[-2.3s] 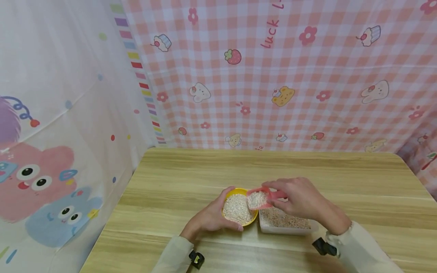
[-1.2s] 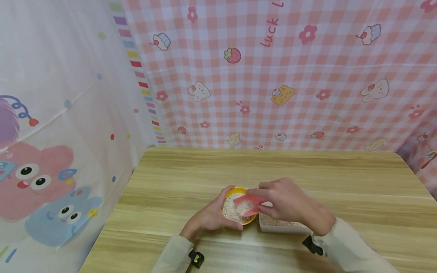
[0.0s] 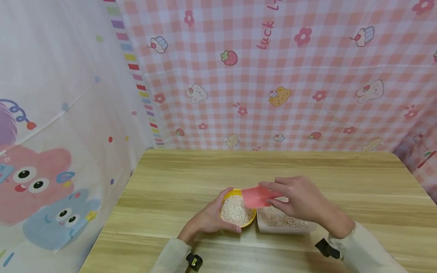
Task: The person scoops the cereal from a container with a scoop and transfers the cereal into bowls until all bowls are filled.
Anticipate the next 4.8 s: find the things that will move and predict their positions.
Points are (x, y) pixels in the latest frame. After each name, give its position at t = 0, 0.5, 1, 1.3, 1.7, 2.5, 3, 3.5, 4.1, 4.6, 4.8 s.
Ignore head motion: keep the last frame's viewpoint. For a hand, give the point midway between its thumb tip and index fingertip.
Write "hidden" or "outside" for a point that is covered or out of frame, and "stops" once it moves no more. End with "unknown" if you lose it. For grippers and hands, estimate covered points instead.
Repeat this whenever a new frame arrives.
pink plastic scoop: (259, 197) (282, 198) (291, 204) (293, 205) (292, 210) (283, 215) (277, 214) (277, 214) (280, 213) stops
left hand: (235, 203) (235, 204) (241, 197) (254, 201) (261, 204) stops
right hand: (259, 193) (282, 193) (290, 198) (291, 199) (289, 202) (280, 208) (273, 207) (273, 207) (279, 205) stops

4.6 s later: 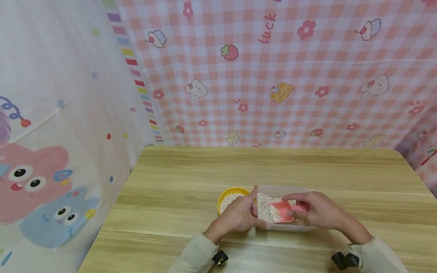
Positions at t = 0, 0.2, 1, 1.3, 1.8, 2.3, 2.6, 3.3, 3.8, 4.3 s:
pink plastic scoop: (283, 212) (283, 211) (283, 207) (282, 207) (282, 207) (282, 207) (282, 207) (281, 206) (281, 201) (268, 195)
left hand: (260, 201) (260, 200) (260, 200) (259, 200) (241, 194) (231, 196) (231, 201) stops
right hand: (281, 203) (281, 203) (283, 200) (283, 200) (284, 200) (284, 200) (284, 200) (283, 199) (282, 196) (269, 190)

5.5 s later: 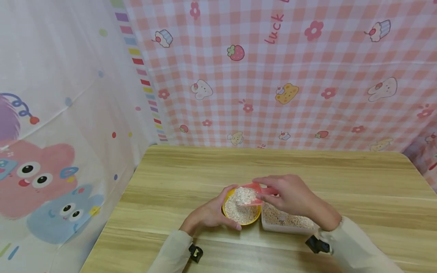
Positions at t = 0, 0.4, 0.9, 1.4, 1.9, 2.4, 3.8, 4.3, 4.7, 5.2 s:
pink plastic scoop: (251, 194) (250, 195) (251, 192) (252, 189) (255, 188) (259, 188) (276, 189) (290, 198) (296, 203) (297, 205)
right hand: (253, 187) (250, 187) (250, 187) (251, 184) (254, 183) (257, 183) (276, 184) (289, 193) (293, 196) (294, 198)

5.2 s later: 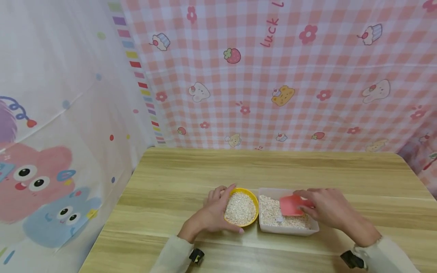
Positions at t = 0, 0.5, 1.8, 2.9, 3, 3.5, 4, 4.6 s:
pink plastic scoop: (294, 206) (289, 205) (279, 213) (282, 209) (283, 209) (283, 207) stops
left hand: (239, 202) (253, 201) (262, 206) (261, 205) (261, 205) (261, 204) (261, 205) (240, 199)
right hand: (291, 199) (287, 199) (275, 205) (282, 200) stops

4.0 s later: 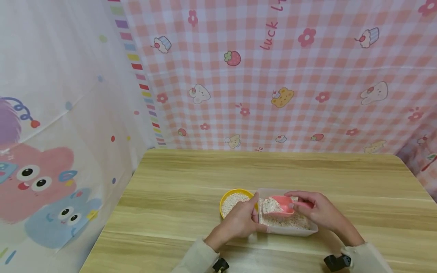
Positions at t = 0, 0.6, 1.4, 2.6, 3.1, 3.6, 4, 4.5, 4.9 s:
pink plastic scoop: (281, 206) (281, 205) (280, 203) (284, 198) (273, 196) (264, 195) (262, 197) stops
left hand: (261, 206) (240, 200) (234, 203) stops
right hand: (283, 198) (283, 198) (282, 196) (286, 193) (276, 190) (265, 188) (262, 189) (260, 191) (258, 192)

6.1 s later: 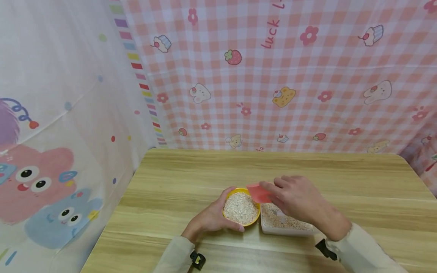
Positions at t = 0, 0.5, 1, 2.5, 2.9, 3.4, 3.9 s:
pink plastic scoop: (262, 193) (275, 196) (291, 208) (291, 219) (285, 218) (280, 216) (277, 209)
left hand: (237, 202) (237, 202) (237, 201) (260, 204) (263, 206) stops
right hand: (262, 189) (273, 191) (289, 202) (288, 213) (283, 214) (279, 209) (278, 203)

